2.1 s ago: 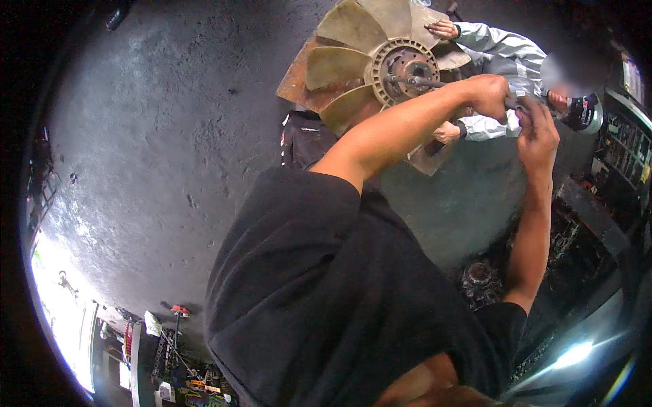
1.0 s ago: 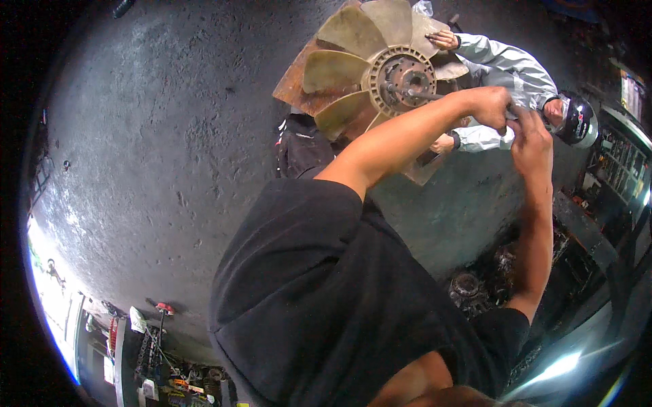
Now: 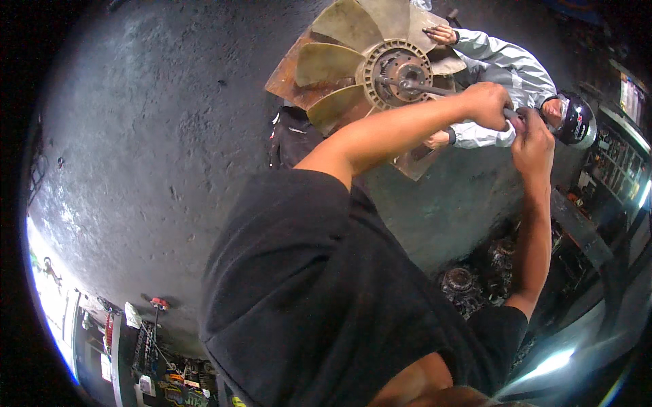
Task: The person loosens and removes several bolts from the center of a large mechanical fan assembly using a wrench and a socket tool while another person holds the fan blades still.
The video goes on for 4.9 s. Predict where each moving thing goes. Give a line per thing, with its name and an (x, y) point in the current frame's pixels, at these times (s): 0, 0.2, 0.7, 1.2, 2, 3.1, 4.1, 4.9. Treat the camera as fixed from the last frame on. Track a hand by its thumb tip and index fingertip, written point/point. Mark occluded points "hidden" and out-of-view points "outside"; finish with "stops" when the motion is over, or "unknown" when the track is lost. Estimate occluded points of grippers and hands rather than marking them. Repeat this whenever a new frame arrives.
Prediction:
long steel socket wrench with extension: (458, 97) (453, 101) (450, 96) (450, 104) (455, 84) (452, 86) (443, 86) (407, 102)
left hand: (499, 131)/(497, 123) (506, 127)/(496, 115) (496, 124)/(488, 116) (492, 129)/(491, 120) (504, 109)/(494, 91) (502, 106)/(496, 96) (419, 99)/(412, 80) (412, 98)/(422, 82)
right hand: (515, 116)/(519, 110) (508, 112)/(515, 114) (501, 119)/(508, 119) (501, 131)/(510, 129) (513, 103)/(515, 91) (506, 96)/(510, 86) (493, 77)/(495, 65) (453, 83)/(458, 80)

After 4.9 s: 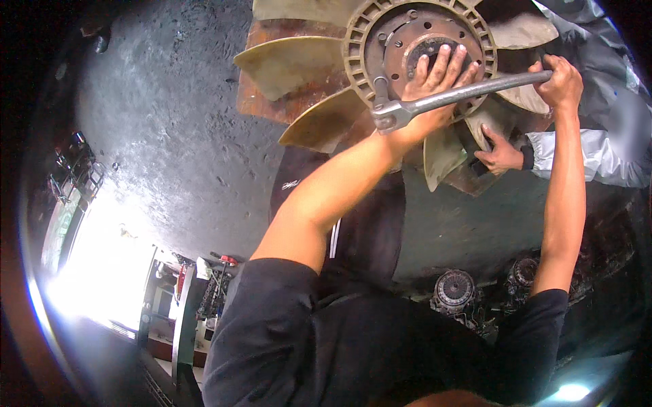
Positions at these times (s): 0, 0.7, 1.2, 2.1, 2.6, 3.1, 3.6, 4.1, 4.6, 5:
long steel socket wrench with extension: (453, 95) (443, 137) (431, 122) (419, 157) (425, 147) (454, 131) (470, 199) (341, 163) (352, 156) (430, 187)
left hand: (454, 96)/(471, 67) (458, 90)/(472, 62) (416, 41)/(405, 17) (480, 81)/(462, 38) (476, 76)/(454, 35) (386, 113)/(374, 79) (409, 109)/(401, 127) (356, 67)/(348, 75) (390, 64)/(369, 67) (418, 76)/(416, 59)
right hand: (534, 65)/(543, 60) (520, 130)/(530, 136) (521, 122)/(532, 121) (503, 135)/(518, 149) (496, 143)/(517, 147) (519, 137)/(531, 149) (555, 224)/(560, 234) (372, 248)/(382, 256) (358, 250)/(367, 258) (413, 328)/(435, 308)

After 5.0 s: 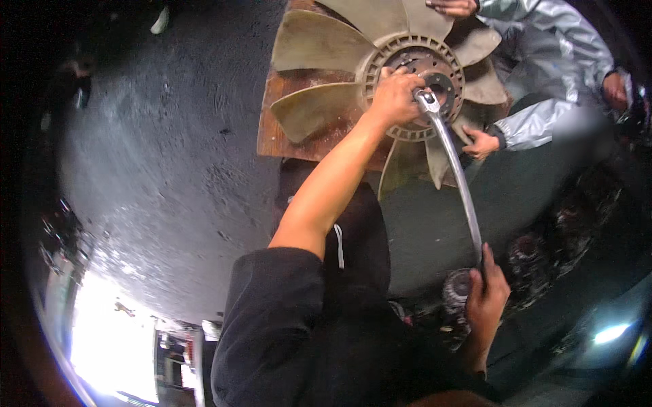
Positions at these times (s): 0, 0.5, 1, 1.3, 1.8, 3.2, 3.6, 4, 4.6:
long steel socket wrench with extension: (455, 168) (499, 156) (505, 137) (509, 130) (515, 134) (530, 106) (527, 104) (526, 103) (517, 132)
left hand: (423, 99)/(420, 87) (442, 100)/(433, 82) (434, 98)/(431, 79) (510, 166)/(511, 118) (563, 176)/(571, 152) (612, 167)/(605, 138) (613, 178)/(603, 148) (613, 184)/(608, 149) (584, 173)/(583, 150)
right hand: (477, 267)/(486, 244) (545, 253)/(552, 221) (588, 239)/(585, 198) (594, 223)/(595, 187) (595, 244)/(596, 213) unknown

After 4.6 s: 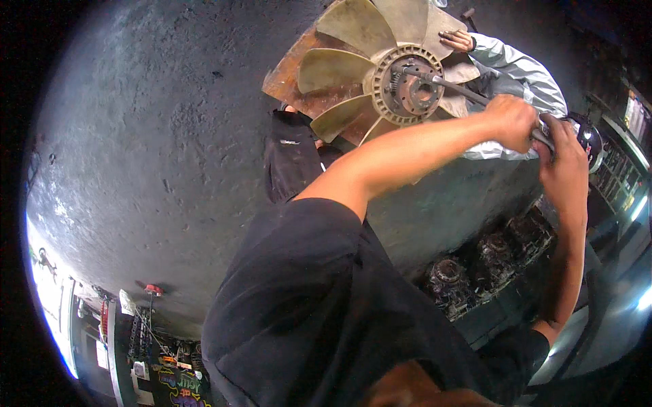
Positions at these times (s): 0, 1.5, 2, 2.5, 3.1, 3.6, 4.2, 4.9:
long steel socket wrench with extension: (489, 104) (486, 88) (450, 94) (435, 96) (424, 117) (406, 128) (391, 153) (380, 142)
left hand: (525, 139)/(525, 129) (493, 105)/(488, 82) (424, 98)/(402, 69) (438, 77)/(430, 57) (428, 109)/(435, 90) (425, 112)/(436, 91) (425, 111)/(434, 92) (419, 113)/(429, 96)
right hand: (543, 135)/(548, 121) (550, 112)/(557, 103) (490, 103)/(492, 97) (467, 109)/(471, 105) (440, 135)/(447, 134) (440, 148)/(437, 146) (428, 166)/(428, 165) (421, 159)/(422, 159)

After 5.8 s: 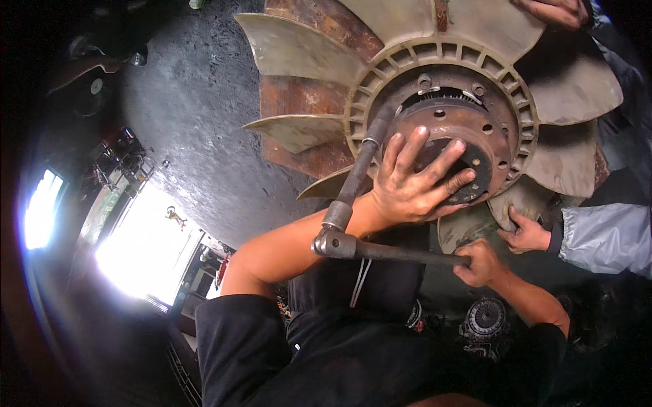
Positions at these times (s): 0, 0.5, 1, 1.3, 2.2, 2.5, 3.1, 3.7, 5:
long steel socket wrench with extension: (382, 251) (375, 237) (424, 177) (432, 219) (383, 250) (393, 242) (476, 329) outside hidden
left hand: (455, 202)/(467, 168) (455, 197)/(470, 165) (452, 192)/(463, 160) (372, 135)/(358, 106) (389, 95)/(423, 78) (394, 95)/(422, 80) (417, 119)/(449, 54) outside unknown
right hand: (453, 269)/(457, 262) (447, 263)/(451, 256) (459, 246)/(467, 244) (470, 304)/(481, 306) (407, 341)/(420, 346) (406, 334)/(417, 338) outside unknown

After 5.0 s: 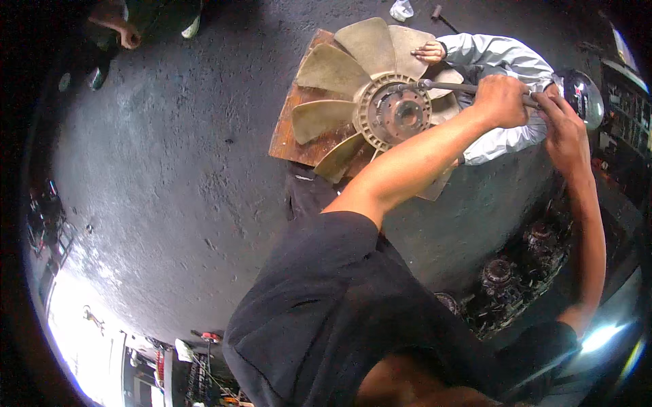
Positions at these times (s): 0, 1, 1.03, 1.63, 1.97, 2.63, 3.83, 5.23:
long steel socket wrench with extension: (475, 90) (481, 86) (479, 87) (472, 81) (473, 86) (482, 85) (476, 87) (440, 100)
left hand: (527, 109)/(520, 96) (520, 100)/(514, 93) (520, 101)/(514, 94) (512, 92)/(506, 80) (507, 98)/(502, 90) (534, 108)/(530, 84) (517, 107)/(512, 98) (413, 108)/(385, 86)
right hand: (545, 108)/(539, 91) (544, 99)/(541, 81) (544, 99)/(541, 81) (536, 79)/(534, 74) (541, 96)/(541, 83) (547, 87)/(547, 82) (539, 101)/(534, 83) (470, 88)/(474, 88)

